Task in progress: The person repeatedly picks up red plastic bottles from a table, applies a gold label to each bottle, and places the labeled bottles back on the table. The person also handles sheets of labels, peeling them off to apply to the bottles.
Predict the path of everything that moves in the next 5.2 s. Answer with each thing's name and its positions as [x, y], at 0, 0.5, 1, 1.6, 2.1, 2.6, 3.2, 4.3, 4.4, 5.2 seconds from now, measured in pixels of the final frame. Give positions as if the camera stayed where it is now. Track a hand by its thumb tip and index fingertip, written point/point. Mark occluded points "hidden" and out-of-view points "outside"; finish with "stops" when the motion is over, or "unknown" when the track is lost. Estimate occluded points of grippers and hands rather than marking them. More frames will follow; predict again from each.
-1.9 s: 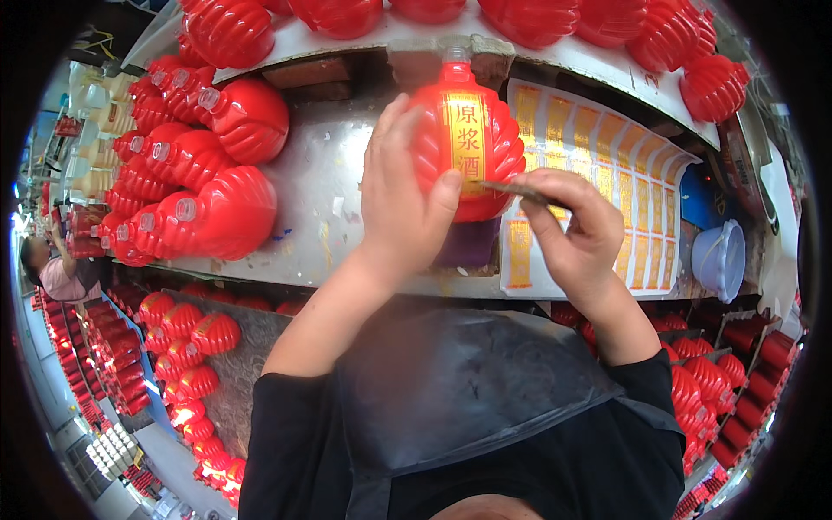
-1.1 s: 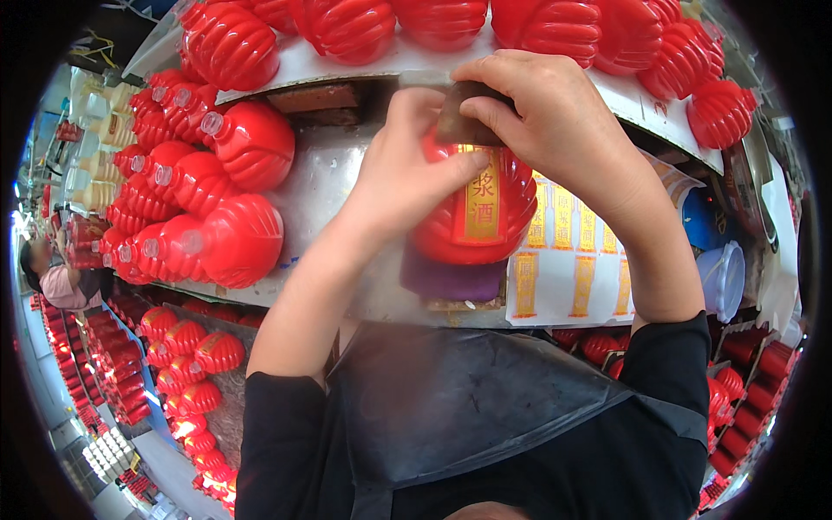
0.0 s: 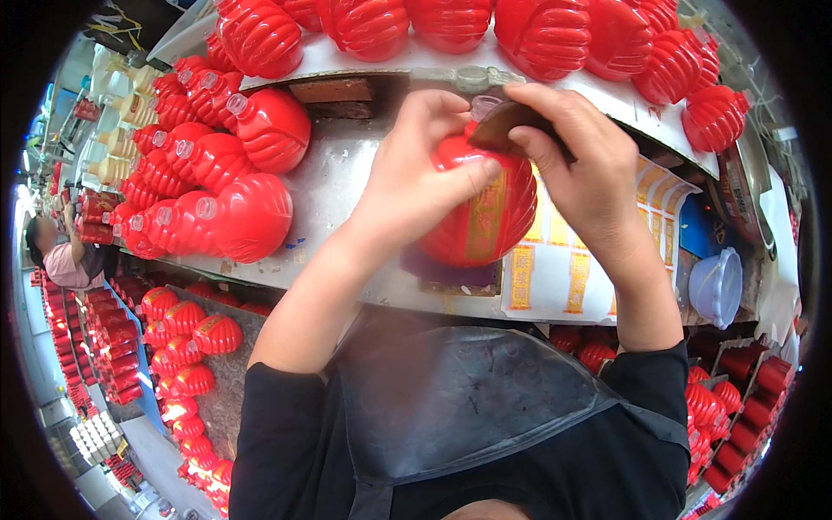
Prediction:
red ribbed bottle with gold label: [478, 205] [473, 188] [478, 192] [489, 172] [484, 161] [467, 175] stops
dark brown flat scraper: [504, 127] [504, 164] [507, 126] [507, 205] [502, 68] [582, 151] [546, 243] [556, 243] stops
left hand: [491, 164]/[457, 110] [445, 113]/[448, 107] [455, 125]/[453, 112] [473, 96]/[465, 97] [489, 185]/[434, 128] [425, 232]/[383, 180] [371, 237]/[354, 199] [297, 123]/[309, 104] [278, 119]/[296, 95] [278, 86]/[285, 82]
right hand: [526, 130]/[520, 100] [529, 190]/[529, 187] [519, 120]/[513, 86] [525, 189]/[521, 191] [515, 51]/[498, 34] [605, 144]/[600, 120] [561, 216]/[561, 194] outside outside outside

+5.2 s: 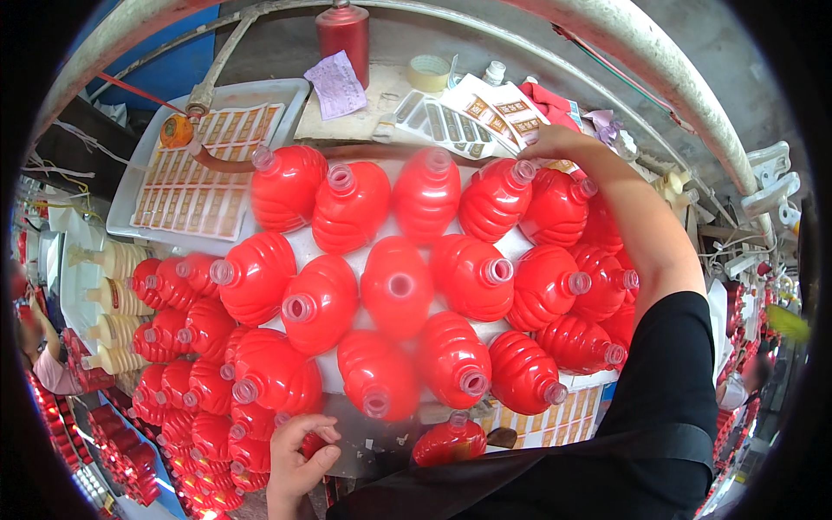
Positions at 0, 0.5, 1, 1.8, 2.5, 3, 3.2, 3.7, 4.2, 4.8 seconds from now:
right hand: [520, 157]/[530, 144] [521, 146]/[532, 126] [520, 151]/[524, 140] [524, 145]/[526, 137] [527, 136]/[514, 112] [508, 144]/[514, 115] [512, 142]/[518, 124] [515, 138]/[523, 127] [517, 137]/[526, 130] [517, 140]/[527, 133]

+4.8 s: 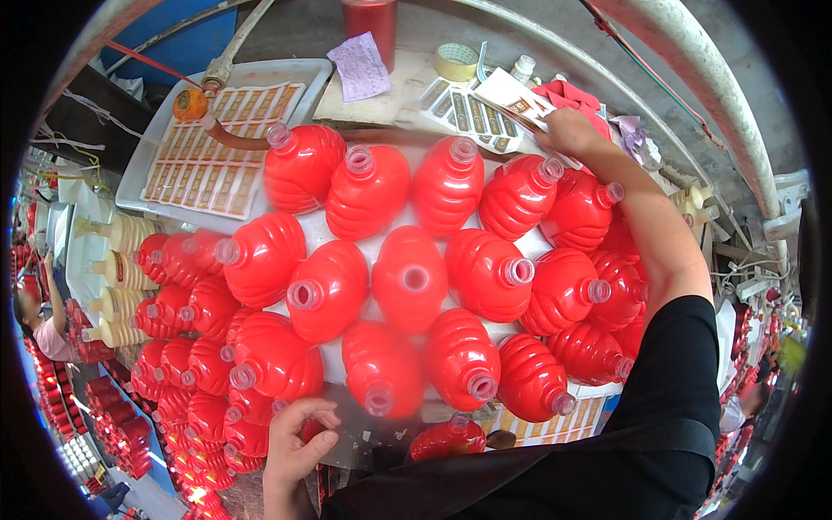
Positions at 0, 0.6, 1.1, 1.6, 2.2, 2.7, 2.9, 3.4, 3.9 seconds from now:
stack of white sheets with gold labels: [515, 101] [518, 100] [514, 99] [516, 96] [515, 94] [520, 94] [527, 84] [542, 104] [523, 100]
left hand: [337, 435]/[330, 407] [336, 437]/[330, 407] [338, 438]/[331, 408] [338, 437]/[331, 406] [337, 436]/[330, 405] [337, 438]/[331, 407] [337, 441]/[330, 409] [340, 463]/[335, 429] [345, 491]/[338, 458]
right hand: [542, 138]/[552, 131] [545, 130]/[539, 120] [546, 129]/[532, 108] [546, 125]/[529, 101] [543, 128]/[520, 109] [543, 121]/[543, 115] [551, 107]/[553, 99] [556, 103]/[571, 103] [572, 125]/[565, 117]

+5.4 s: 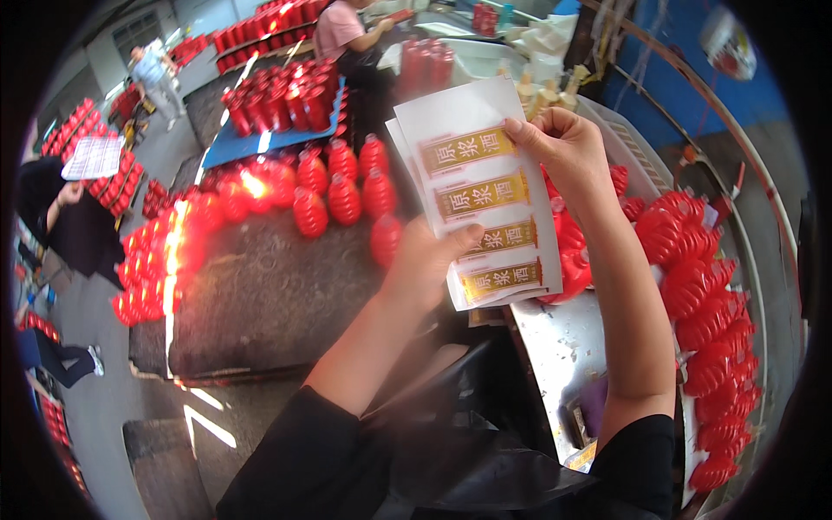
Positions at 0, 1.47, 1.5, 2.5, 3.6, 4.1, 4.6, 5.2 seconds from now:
stack of white sheets with gold labels: [478, 195] [357, 279] [357, 279] [347, 300] [361, 312] [354, 321] [378, 333] [287, 273]
single white sheet with four gold labels: hidden hidden hidden hidden hidden [352, 270] [377, 263] [434, 244]
left hand: [478, 228]/[479, 198] [360, 301]/[359, 282] [360, 302]/[359, 283] [348, 298]/[346, 284] [355, 306]/[358, 293] [352, 302]/[344, 273] [361, 321]/[350, 306] [282, 288]/[273, 265]
right hand: [508, 127]/[526, 146] [375, 217]/[363, 193] [376, 217]/[360, 187] [364, 239]/[387, 216] [382, 247]/[378, 252] [366, 281]/[360, 293] [384, 289]/[419, 227] [437, 246]/[430, 241]

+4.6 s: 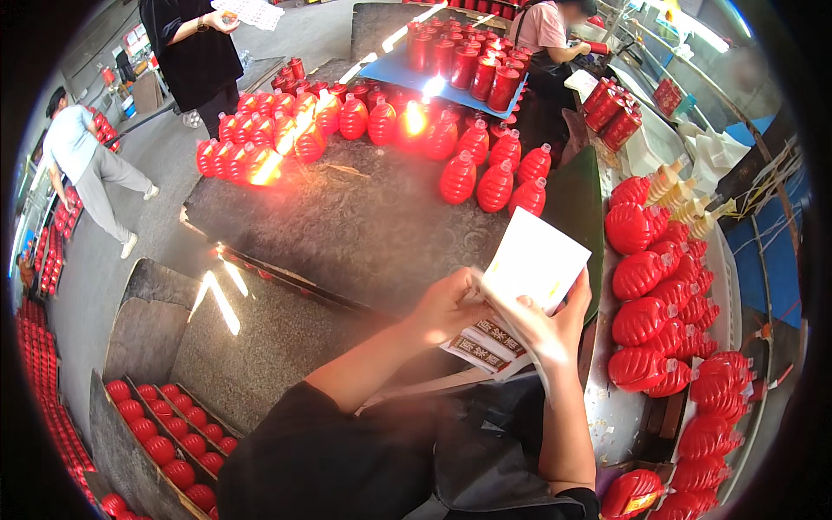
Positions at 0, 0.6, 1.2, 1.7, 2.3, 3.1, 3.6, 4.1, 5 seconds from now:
stack of white sheets with gold labels: [494, 331] [446, 228] [336, 151] [348, 142] [236, 97] hidden hidden hidden hidden
single white sheet with four gold labels: [533, 270] [570, 280] [567, 308] [525, 300] [543, 323] [560, 331] [611, 337] [691, 428] hidden
left hand: [490, 313]/[487, 293] [434, 239]/[433, 211] [326, 164]/[343, 159] [326, 151]/[334, 146] [217, 101]/[220, 101] [480, 224]/[492, 221] [602, 330]/[612, 332] [667, 428]/[678, 398] [666, 439]/[667, 441]
right hand: [522, 296]/[579, 261] [573, 284]/[567, 275] [570, 308]/[563, 301] [547, 315]/[558, 273] [564, 324]/[565, 315] [584, 333]/[570, 335] [598, 392]/[607, 380] [679, 496]/[688, 485] unknown

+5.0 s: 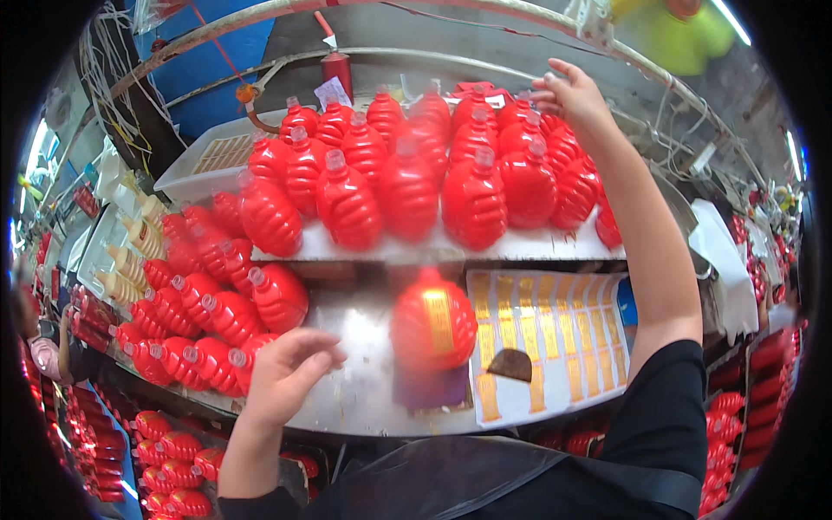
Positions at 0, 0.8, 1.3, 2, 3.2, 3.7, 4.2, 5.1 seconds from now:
red ribbed bottle with gold label: [433, 324] [433, 322] [434, 324] [431, 323] [439, 329] [441, 339] [442, 342] [388, 411]
dark brown flat scraper: [510, 365] [506, 355] [509, 339] [454, 324] [446, 344] [468, 306] [454, 294] [514, 270]
left hand: [326, 355]/[334, 337] [419, 330]/[396, 297] [413, 342]/[396, 303] [422, 317]/[402, 287] [419, 298]/[422, 277] [416, 299]/[419, 279] [443, 301]/[422, 280] [379, 369]/[367, 370]
right hand: [543, 73]/[547, 62] [514, 366]/[520, 333] [511, 324]/[521, 304] [462, 310]/[458, 290] [449, 377]/[432, 372] [473, 309]/[471, 290] [473, 292]/[465, 274] [530, 248]/[520, 224]

